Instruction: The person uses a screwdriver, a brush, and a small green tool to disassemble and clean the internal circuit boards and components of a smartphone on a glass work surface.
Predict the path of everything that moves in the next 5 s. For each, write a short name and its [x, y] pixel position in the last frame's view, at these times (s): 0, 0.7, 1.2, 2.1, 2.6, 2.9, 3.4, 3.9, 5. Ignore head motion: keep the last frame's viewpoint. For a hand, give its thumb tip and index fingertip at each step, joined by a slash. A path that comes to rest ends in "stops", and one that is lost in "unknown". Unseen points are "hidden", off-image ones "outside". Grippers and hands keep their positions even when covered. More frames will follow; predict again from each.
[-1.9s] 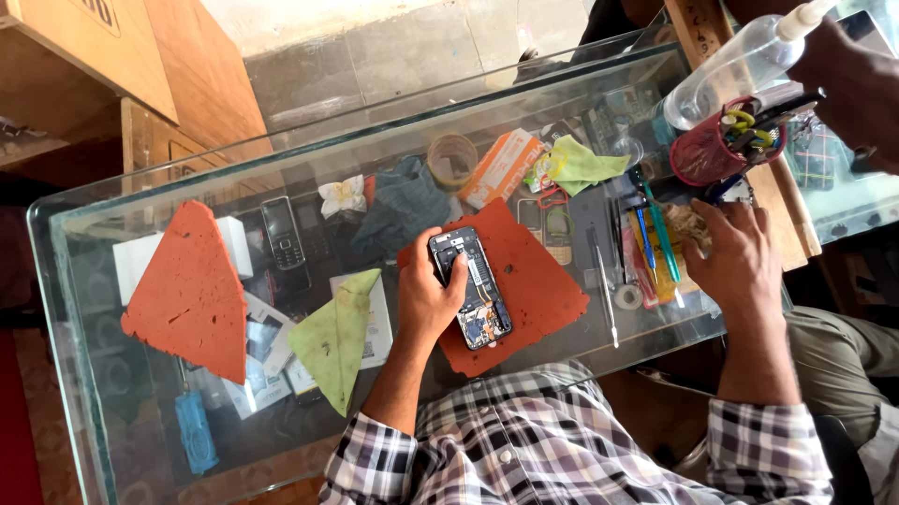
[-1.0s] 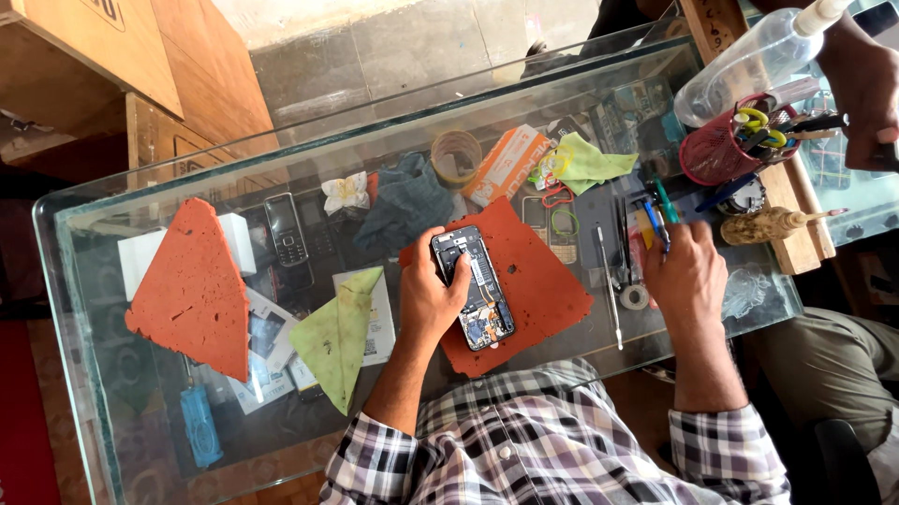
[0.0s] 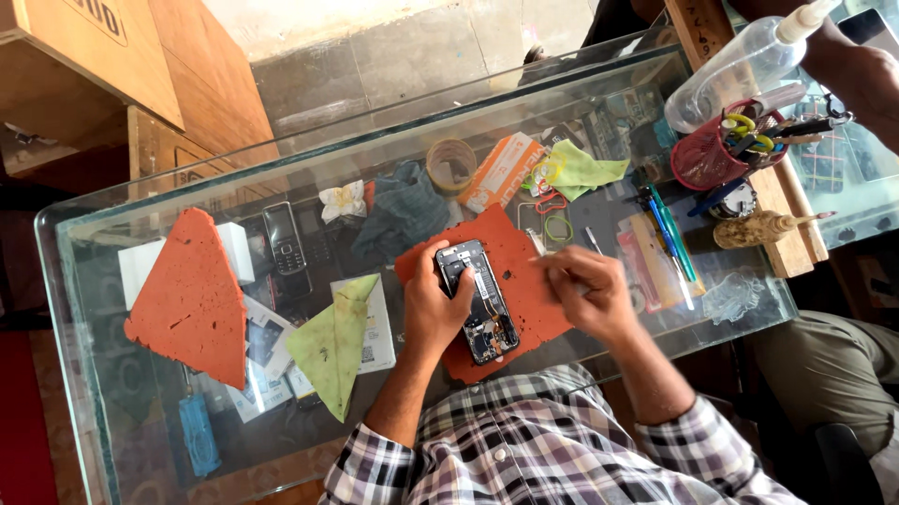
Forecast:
thin black-handled metal tool: [567, 275] [540, 276] [494, 288] [527, 303] [553, 371] [550, 369] [545, 360] [536, 334] [521, 303]
right hand: [559, 264]/[551, 257] [519, 268]/[516, 257] [469, 284]/[462, 266] [506, 297]/[516, 295] [534, 363]/[539, 359] [527, 352]/[528, 345] [527, 343]/[529, 338] [517, 320]/[515, 309] [500, 289]/[502, 280]

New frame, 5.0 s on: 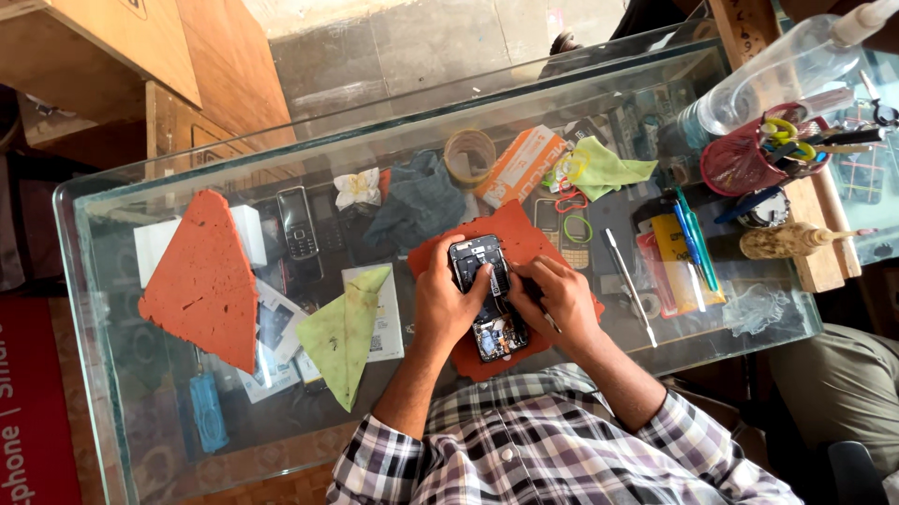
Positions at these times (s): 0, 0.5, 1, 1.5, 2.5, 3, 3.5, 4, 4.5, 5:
opened black smartphone: [489, 297] [488, 303] [490, 305] [488, 292] [460, 269] [459, 276] [453, 272] stops
thin black-handled metal tool: [534, 297] [524, 284] [508, 281] [523, 264] [552, 331] [546, 330] [523, 303] [518, 291] stops
left hand: [489, 267]/[463, 236] [488, 274]/[461, 243] [485, 276]/[461, 241] [479, 262]/[451, 237] [454, 252]/[425, 229] [450, 258]/[421, 237] [458, 260]/[413, 233] stops
right hand: [513, 282]/[515, 273] [495, 266]/[494, 253] [480, 274]/[472, 255] [498, 250]/[494, 236] [526, 311]/[528, 307] [521, 310]/[523, 304] [497, 289]/[497, 278] [486, 276]/[487, 265] stops

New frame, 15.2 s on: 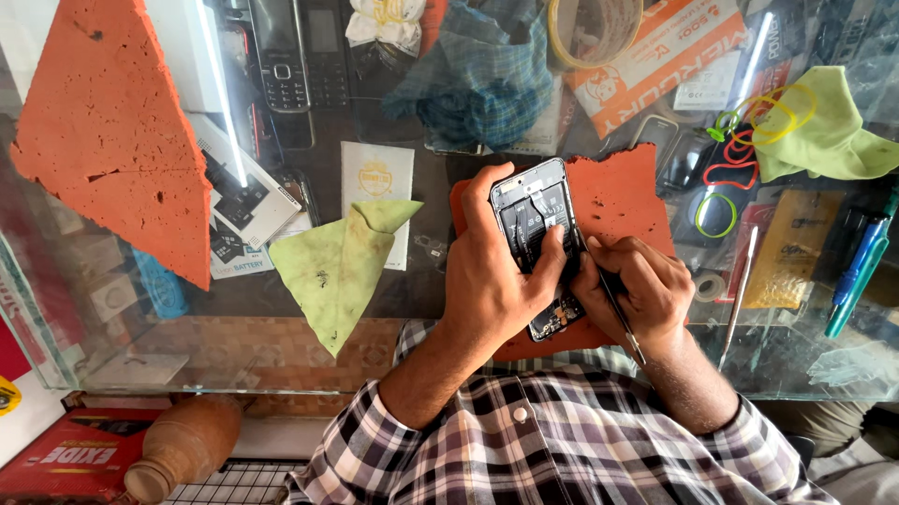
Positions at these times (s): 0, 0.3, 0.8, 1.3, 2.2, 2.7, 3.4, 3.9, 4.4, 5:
thin black-handled metal tool: [612, 300] [615, 301] [611, 301] [611, 299] [618, 306] [622, 315] stops
right hand: [588, 251]/[600, 257] [590, 252]/[602, 258] [589, 252]/[602, 261] [588, 249]/[604, 262] [592, 253]/[605, 264] [597, 267]/[612, 277] stops

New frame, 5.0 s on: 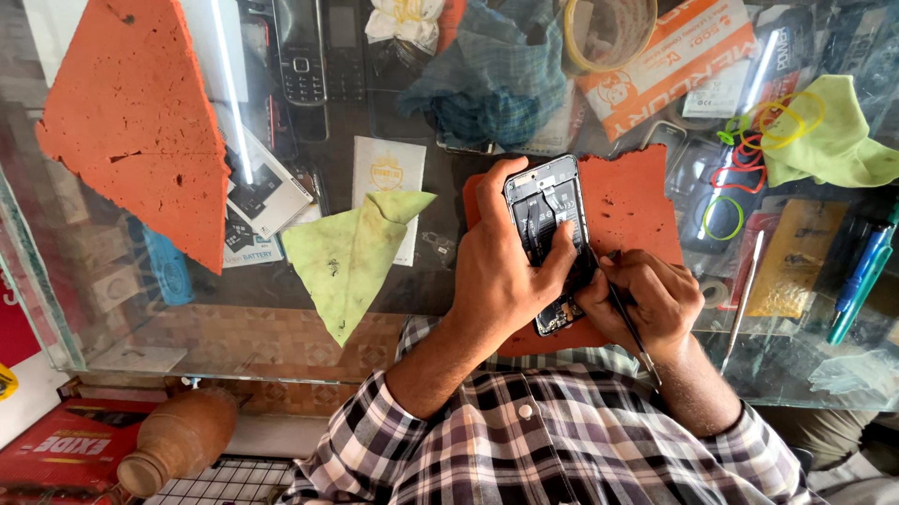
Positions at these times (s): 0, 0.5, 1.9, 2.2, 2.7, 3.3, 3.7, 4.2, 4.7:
opened black smartphone: [548, 244] [549, 245] [549, 253] [550, 254] [552, 253] [551, 254] [553, 255] stops
thin black-handled metal tool: [625, 316] [617, 292] [616, 236] [617, 235] [612, 237] [613, 239] [624, 250] [634, 322] [643, 372]
right hand: [599, 269]/[614, 277] [598, 246]/[609, 256] [582, 187]/[589, 178] [582, 185]/[593, 184] [582, 188]/[596, 192] [578, 189]/[592, 192] [585, 193]/[600, 199] [598, 279]/[611, 283] [614, 333]/[623, 336]

